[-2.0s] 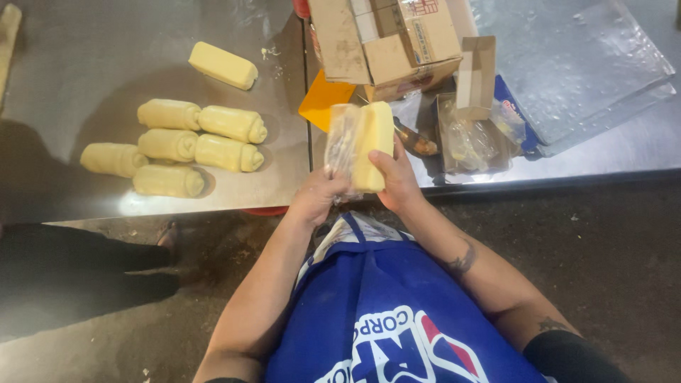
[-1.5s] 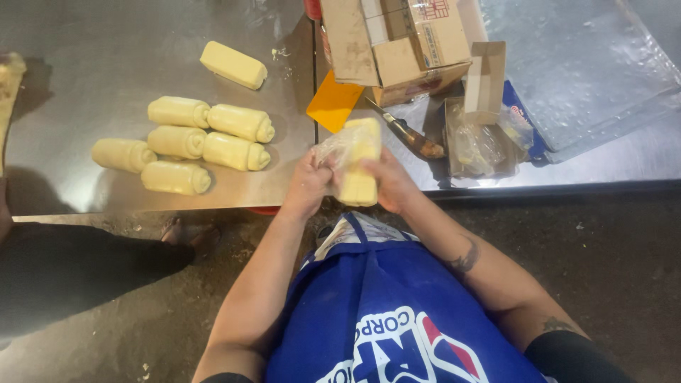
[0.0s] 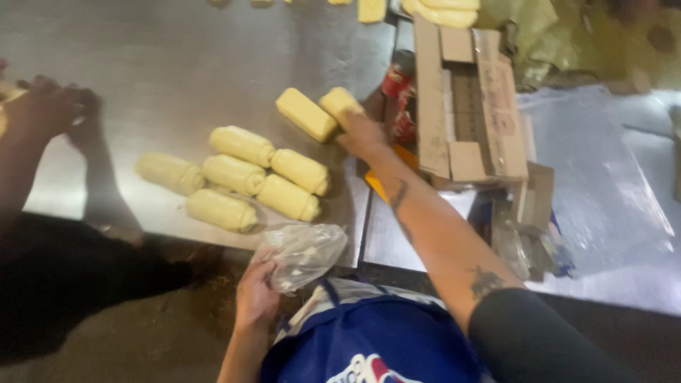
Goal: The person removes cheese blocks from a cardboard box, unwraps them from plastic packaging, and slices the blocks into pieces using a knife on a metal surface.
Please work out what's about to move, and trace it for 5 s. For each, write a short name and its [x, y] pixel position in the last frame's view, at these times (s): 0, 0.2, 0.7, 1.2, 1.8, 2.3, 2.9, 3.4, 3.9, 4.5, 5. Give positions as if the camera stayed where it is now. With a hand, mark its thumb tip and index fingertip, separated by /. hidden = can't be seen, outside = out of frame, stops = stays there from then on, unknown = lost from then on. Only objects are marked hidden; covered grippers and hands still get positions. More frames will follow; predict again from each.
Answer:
yellow cheese block: [343, 107] [365, 118] stops
clear plastic wrapper: [303, 253] [314, 256] [535, 243] [549, 184] [576, 200] stops
large cardboard box: [468, 106] [468, 106] [468, 106] [468, 106] [473, 99] [472, 120] [481, 116] [483, 126] [479, 108] [476, 117] [474, 119]
knife with brown handle: [463, 231] [463, 231] [463, 231] [463, 231] [463, 231] [463, 231] [476, 260] [535, 242] [530, 130] [468, 79] [477, 77]
left hand: [269, 265]/[273, 248] [287, 259]/[289, 243] [488, 251]/[492, 238] [461, 283]/[463, 273] [306, 299]/[306, 287] [481, 183]/[484, 150] [477, 177]/[485, 162] [476, 181]/[484, 169] [529, 193]/[518, 158] [501, 202]/[512, 179] [510, 204]/[514, 174]
right hand: [341, 140]/[348, 118] [328, 196]/[329, 188] [560, 261]/[574, 244] [544, 198]/[581, 182] [460, 145]/[466, 143] [480, 196]/[491, 162] [494, 298]/[507, 263] [531, 258]/[554, 245] [519, 160]/[531, 147] [460, 92]/[483, 78] [464, 87]/[488, 78]

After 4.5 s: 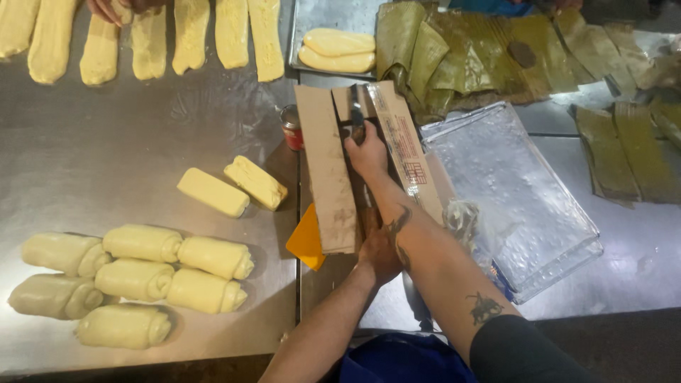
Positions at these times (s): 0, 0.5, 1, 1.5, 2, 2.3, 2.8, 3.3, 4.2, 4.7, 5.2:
large cardboard box: [367, 165] [365, 168] [362, 163] [361, 165] [383, 160] [370, 175] [375, 189] [366, 190] [365, 184] [385, 190] [385, 190]
knife with brown handle: [358, 117] [366, 113] [359, 104] [366, 100] [435, 81] [413, 112] [421, 135] [442, 153] [445, 153] [492, 162] [375, 319]
blue cheese carton lid: hidden hidden hidden hidden hidden hidden hidden hidden hidden [342, 238] [311, 338]
small brown cardboard tray: hidden hidden hidden hidden hidden hidden [383, 249] [393, 250] [398, 248] [359, 282] [312, 322]
left hand: [408, 249]/[414, 221] [416, 250]/[414, 217] [413, 251]/[411, 217] [414, 242]/[404, 207] [397, 248]/[403, 207] [405, 238]/[383, 213] [400, 296]/[390, 294] [382, 252]/[387, 238] [394, 248]/[403, 230] [328, 247]/[305, 187] [295, 282]/[271, 272]
right hand: [349, 137]/[369, 119] [353, 131]/[374, 118] [346, 117]/[364, 105] [352, 113]/[373, 103] [422, 108]/[431, 86] [412, 154]/[428, 118] [426, 166]/[440, 134] [456, 167]/[460, 146] [445, 174]/[464, 155] [495, 193]/[502, 164] [372, 352]/[375, 320]

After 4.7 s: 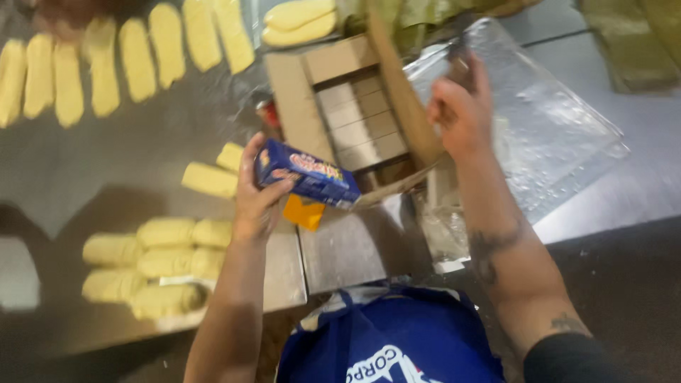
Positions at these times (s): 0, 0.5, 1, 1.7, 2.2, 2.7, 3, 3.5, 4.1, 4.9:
knife with brown handle: [460, 59] [370, 254] [340, 259] [334, 253] [322, 248] [331, 253] [340, 252] [332, 271] [330, 275] [382, 221]
blue cheese carton lid: [306, 174] [328, 273] [326, 257] [326, 256] [326, 257] [325, 257] [328, 250] [336, 253] [335, 256] [355, 246]
small brown cardboard tray: [361, 217] [323, 259] [319, 254] [319, 254] [320, 255] [320, 255] [324, 248] [336, 246] [335, 247] [347, 242]
left hand: [290, 184]/[262, 139] [301, 228]/[284, 225] [327, 267]/[295, 237] [326, 265]/[296, 237] [330, 265]/[296, 237] [329, 265]/[295, 237] [320, 252]/[298, 233] [317, 241]/[308, 222] [317, 242]/[307, 221] [352, 263]/[332, 231]
right hand: [444, 88]/[453, 55] [369, 270]/[370, 244] [358, 277]/[348, 252] [345, 264]/[335, 246] [339, 259]/[329, 241] [346, 265]/[336, 246] [368, 271]/[359, 248] [356, 282]/[342, 262] [356, 285]/[343, 264] [404, 249]/[391, 224]

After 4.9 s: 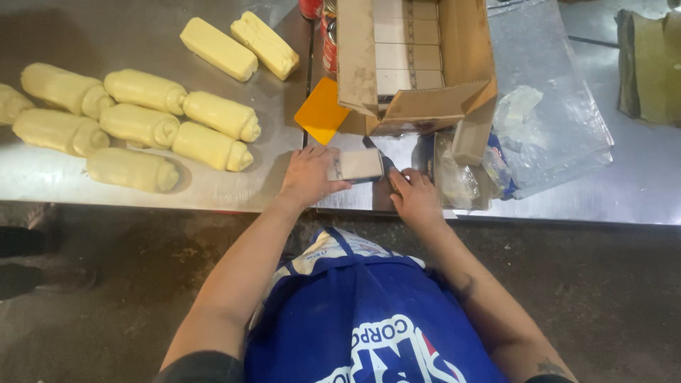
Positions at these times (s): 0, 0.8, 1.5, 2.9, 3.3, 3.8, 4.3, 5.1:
knife with brown handle: [384, 163] hidden hidden hidden hidden hidden [389, 176] [389, 176]
blue cheese carton lid: [354, 174] [344, 192] [357, 210] [388, 207] [373, 221] [413, 218] [524, 156] [488, 120]
small brown cardboard tray: [353, 165] hidden hidden hidden hidden [348, 197] [300, 182] [336, 175]
yellow cheese block: hidden hidden hidden hidden hidden [363, 180] [309, 174] [435, 163]
left hand: [346, 189]/[336, 152] [324, 171]/[359, 181] [343, 179]/[377, 195] [362, 184]/[383, 188] [364, 186]/[380, 187] [347, 176]/[371, 183] [288, 168]/[314, 172] [346, 176]/[333, 158]
right hand: [394, 196]/[393, 168] [340, 171]/[348, 141] [357, 193]/[357, 161] [393, 176]/[390, 159] [386, 170]/[391, 155] [411, 193]/[426, 176] [506, 177]/[528, 180] [424, 161]/[434, 145]

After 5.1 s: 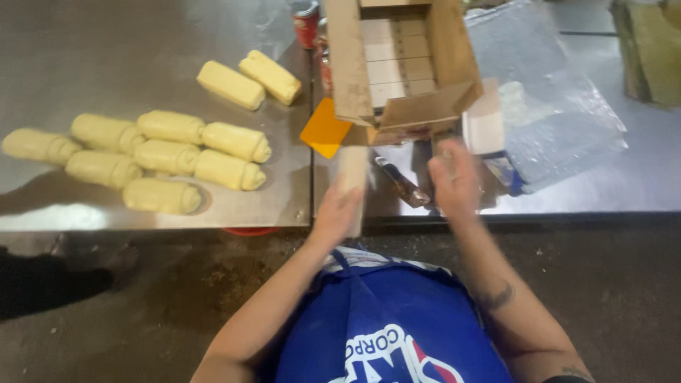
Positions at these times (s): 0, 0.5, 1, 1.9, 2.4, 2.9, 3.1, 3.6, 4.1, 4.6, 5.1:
blue cheese carton lid: [484, 119] [484, 119] [484, 119] [484, 119] [514, 117] [397, 136] [393, 151] [389, 141] [383, 144] [368, 147] [369, 159]
small brown cardboard tray: [351, 189] [374, 179] [507, 130] [275, 189] [315, 170] [373, 167] [359, 167] [352, 166] [344, 161] [345, 151] [343, 136]
yellow cheese block: [447, 165] [414, 195] [495, 254] [359, 171] [366, 154] stops
left hand: [360, 189]/[347, 174] [384, 181]/[368, 162] [501, 112]/[500, 123] [252, 195]/[271, 186] [301, 178]/[303, 161] [377, 171]/[366, 150] [361, 170]/[348, 148] [326, 158]/[329, 131] [336, 163]/[329, 132] [344, 159]/[340, 129] [342, 156]/[348, 138]
right hand: [434, 164]/[443, 147] [420, 189]/[397, 190] [502, 258]/[476, 247] [356, 197]/[359, 163] [527, 136]/[538, 132] [422, 184]/[422, 154] [400, 194]/[412, 155] [396, 172]/[408, 132] [390, 177]/[399, 136] [378, 198]/[387, 152] [370, 208]/[384, 159]

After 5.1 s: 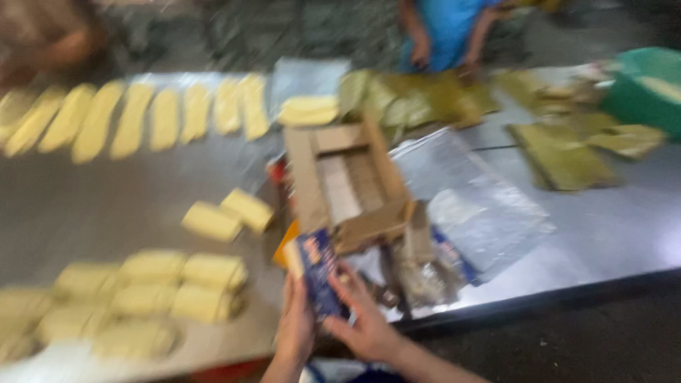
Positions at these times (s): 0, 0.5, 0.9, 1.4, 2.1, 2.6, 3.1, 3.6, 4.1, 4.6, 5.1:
knife with brown handle: [381, 289] [381, 289] [381, 289] [381, 289] [381, 289] [337, 269] [344, 283] [350, 293] [305, 278] [304, 305] [302, 296]
blue cheese carton lid: [320, 277] [355, 286] [364, 285] [356, 281] [419, 220] [399, 226] stops
small brown cardboard tray: [295, 261] [337, 263] [343, 260] hidden hidden hidden hidden hidden hidden hidden hidden
yellow cheese block: [314, 274] [314, 274] [314, 274] [314, 274] [314, 274] [317, 287] [295, 298] [300, 296] [293, 303] [284, 314] [291, 310]
left hand: [297, 279]/[301, 261] [329, 279]/[334, 261] [343, 273]/[335, 245] [345, 276]/[338, 248] [313, 308]/[307, 292] [301, 310]/[314, 279] [299, 321]/[283, 293] [291, 313]/[290, 297] [299, 318]/[293, 304] [273, 292]/[270, 301] [279, 290]/[277, 294]
right hand: [329, 323]/[332, 275] [354, 299]/[378, 243] [363, 295]/[379, 245] [352, 298]/[369, 248] [413, 240]/[429, 217] [340, 324]/[336, 291] [351, 308]/[350, 285] [340, 322]/[344, 307] [304, 285]/[306, 280] [309, 332]/[309, 296] [304, 320]/[298, 290]

